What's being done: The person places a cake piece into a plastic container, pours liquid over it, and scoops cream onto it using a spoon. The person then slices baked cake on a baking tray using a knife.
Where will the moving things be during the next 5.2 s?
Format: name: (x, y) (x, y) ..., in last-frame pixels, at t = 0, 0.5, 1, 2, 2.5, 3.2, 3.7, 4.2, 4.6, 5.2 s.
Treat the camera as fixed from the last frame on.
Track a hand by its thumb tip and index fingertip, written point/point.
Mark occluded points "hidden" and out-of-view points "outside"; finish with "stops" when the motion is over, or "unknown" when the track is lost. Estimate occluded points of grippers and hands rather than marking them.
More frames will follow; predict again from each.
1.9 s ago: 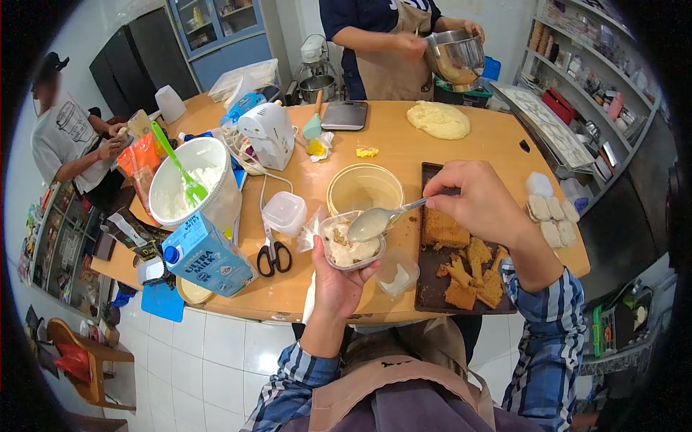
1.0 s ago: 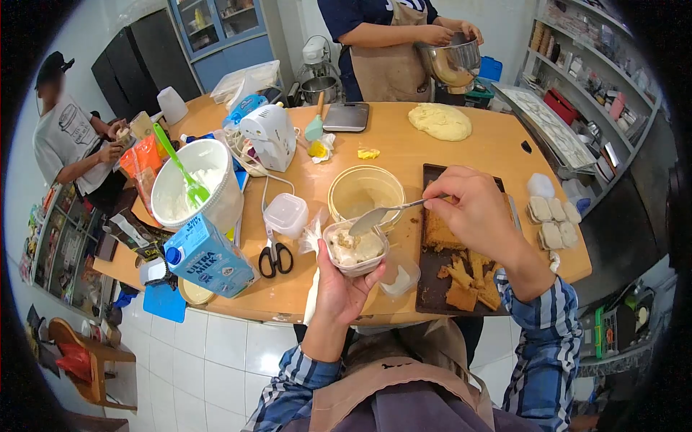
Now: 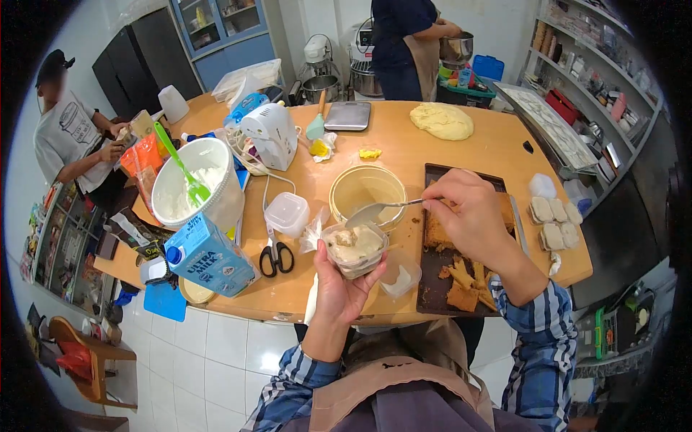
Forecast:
small clear square container of cake and cream: (356, 249) (353, 249) (351, 252) (343, 255) (330, 255) (347, 246) stops
metal spoon: (393, 205) (387, 204) (385, 212) (377, 206) (376, 203) (402, 172) (401, 170) (400, 169) (398, 171) (381, 198)
left hand: (314, 241)/(360, 230) (310, 242)/(361, 230) (312, 244)/(357, 228) (308, 248)/(345, 234) (294, 251)/(333, 233) (310, 243)/(350, 228) (309, 242)/(349, 227) unknown
right hand: (432, 205)/(430, 199) (430, 203)/(429, 197) (428, 212)/(427, 203) (388, 196)/(388, 194) (401, 199)/(401, 196) (437, 168)/(437, 168) (436, 166)/(436, 168) (435, 165)/(436, 166) (433, 165)/(434, 167) (421, 189)/(421, 187)

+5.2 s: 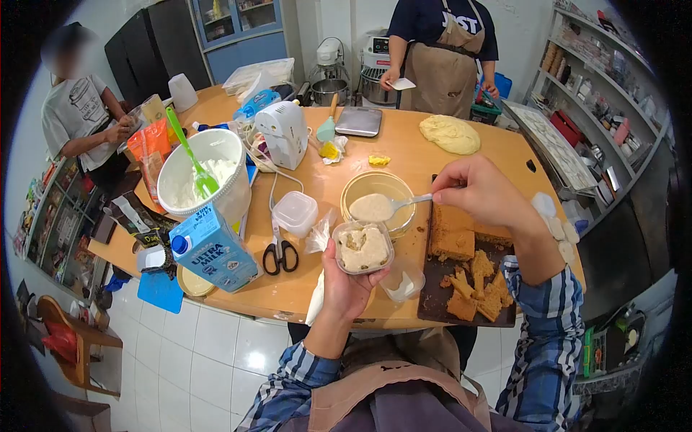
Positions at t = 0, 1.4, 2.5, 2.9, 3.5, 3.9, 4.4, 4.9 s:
small clear square container of cake and cream: (363, 247) (374, 256) (377, 262) (376, 263) (370, 262) (364, 261) stops
metal spoon: (399, 203) (403, 216) (402, 217) (404, 219) (412, 221) (410, 233) (413, 238) (415, 241)
left hand: (326, 240)/(366, 229) (340, 243)/(388, 241) (342, 247)/(382, 243) (342, 247)/(372, 240) (337, 252)/(365, 238) (327, 252)/(355, 228) (324, 244)/(360, 222) (328, 245)/(369, 222)
right hand: (438, 197)/(438, 196) (439, 212)/(438, 213) (439, 215)/(439, 212) (441, 217)/(441, 214) (449, 221)/(447, 216) (450, 230)/(447, 225) (455, 237)/(451, 228) (456, 241)/(452, 231)

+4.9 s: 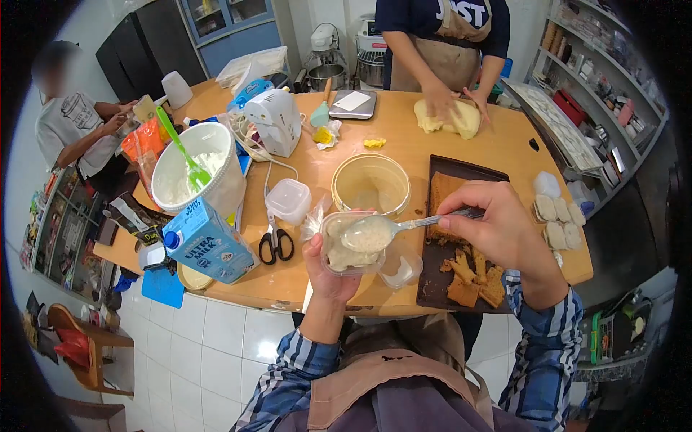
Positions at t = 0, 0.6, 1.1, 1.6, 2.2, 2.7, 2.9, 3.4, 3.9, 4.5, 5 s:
small clear square container of cake and cream: (353, 244) (351, 243) (345, 247) (354, 248) (367, 255) (375, 254) (378, 255) (382, 258) (379, 261) (386, 266) (387, 266)
metal spoon: (402, 226) (398, 227) (392, 234) (385, 238) (385, 236) (387, 233) (387, 237) (388, 232) (395, 224) stops
left hand: (312, 233)/(357, 207) (311, 229)/(346, 207) (303, 228)/(353, 210) (318, 230)/(371, 218) (337, 239)/(384, 229) (344, 238)/(392, 233) (349, 238)/(397, 234) (349, 239)/(400, 237) (343, 244)/(393, 243) (353, 248)/(402, 247) (355, 248)/(403, 246)
right hand: (447, 225)/(443, 214) (444, 224)/(441, 216) (439, 230)/(435, 220) (432, 235)/(428, 225) (430, 233)/(427, 222) (430, 231)/(429, 221) (428, 232)/(429, 223) (429, 230)/(431, 221) (435, 226)/(434, 219) stops

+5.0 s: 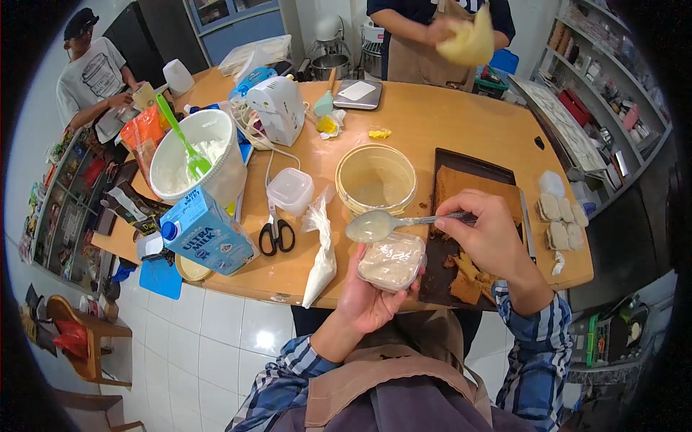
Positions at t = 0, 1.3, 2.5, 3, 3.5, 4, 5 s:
small clear square container of cake and cream: (391, 261) (393, 258) (361, 244) (363, 244) (360, 234) (334, 246) (328, 271)
metal spoon: (404, 221) (405, 220) (412, 236) (412, 236) (397, 186) (392, 182) (422, 192)
left hand: (358, 241)/(407, 241) (354, 240)/(403, 238) (320, 233)/(362, 218) (322, 232)/(363, 219) (321, 225)/(362, 214) (307, 229)/(347, 218) (302, 255)/(344, 244)
right hand: (442, 224)/(442, 215) (444, 224)/(444, 216) (449, 240)/(451, 232) (448, 241)/(449, 235) (434, 198)/(434, 197) (417, 182)/(415, 176) (545, 231)/(550, 221)

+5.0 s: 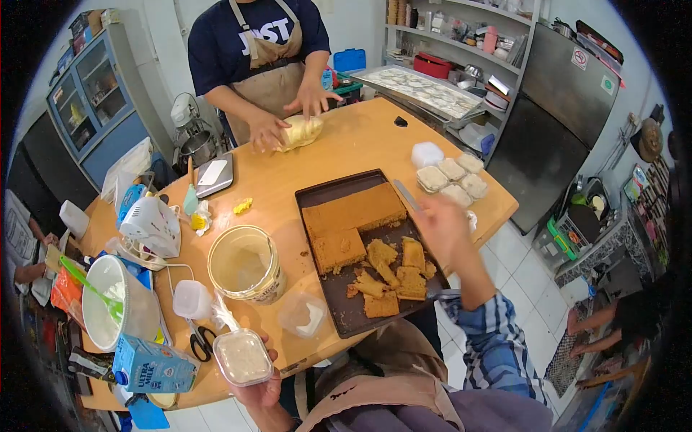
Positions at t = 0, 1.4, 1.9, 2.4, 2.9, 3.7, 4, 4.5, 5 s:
small clear square container of cake and cream: (243, 357) (338, 348) (338, 347) (338, 346) (335, 349) (352, 341) (355, 344) (363, 344) (481, 248)
crumpled white tissue: (471, 220) (355, 324) (348, 320) (372, 305) (404, 266) (463, 232) stops
left hand: (218, 355)/(242, 330) (304, 335)/(332, 325) (305, 335)/(333, 326) (303, 334)/(332, 324) (299, 336)/(328, 325) (320, 325)/(356, 319) (324, 329)/(356, 320) (328, 330)/(361, 324) (273, 352)/(262, 330)
right hand: (420, 216)/(420, 204) (362, 331)/(354, 322) (354, 330)/(350, 321) (376, 307)/(369, 296) (411, 270)/(408, 260) (425, 313)/(435, 264) (373, 382)/(368, 309) (370, 371)/(370, 308) (476, 271)/(505, 217)

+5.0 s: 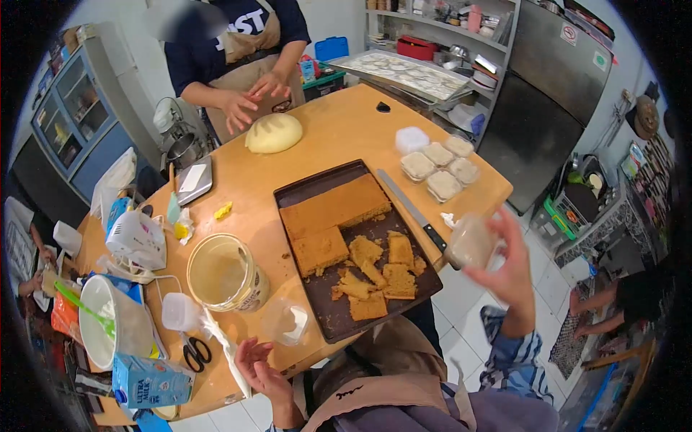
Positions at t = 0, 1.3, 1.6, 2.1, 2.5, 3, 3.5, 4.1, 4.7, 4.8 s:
small clear square container of cake and cream: (471, 243) (482, 161) stops
left hand: (256, 364)/(246, 341) (263, 356)/(249, 344) stops
right hand: (467, 270)/(497, 208) (492, 160)/(503, 149) (495, 161)/(501, 154) (496, 161)/(498, 153) (498, 160)/(500, 156) (460, 145)/(466, 133) (399, 140)/(404, 119) (405, 150)/(401, 131) (401, 172)/(400, 160) (402, 173)/(400, 161)

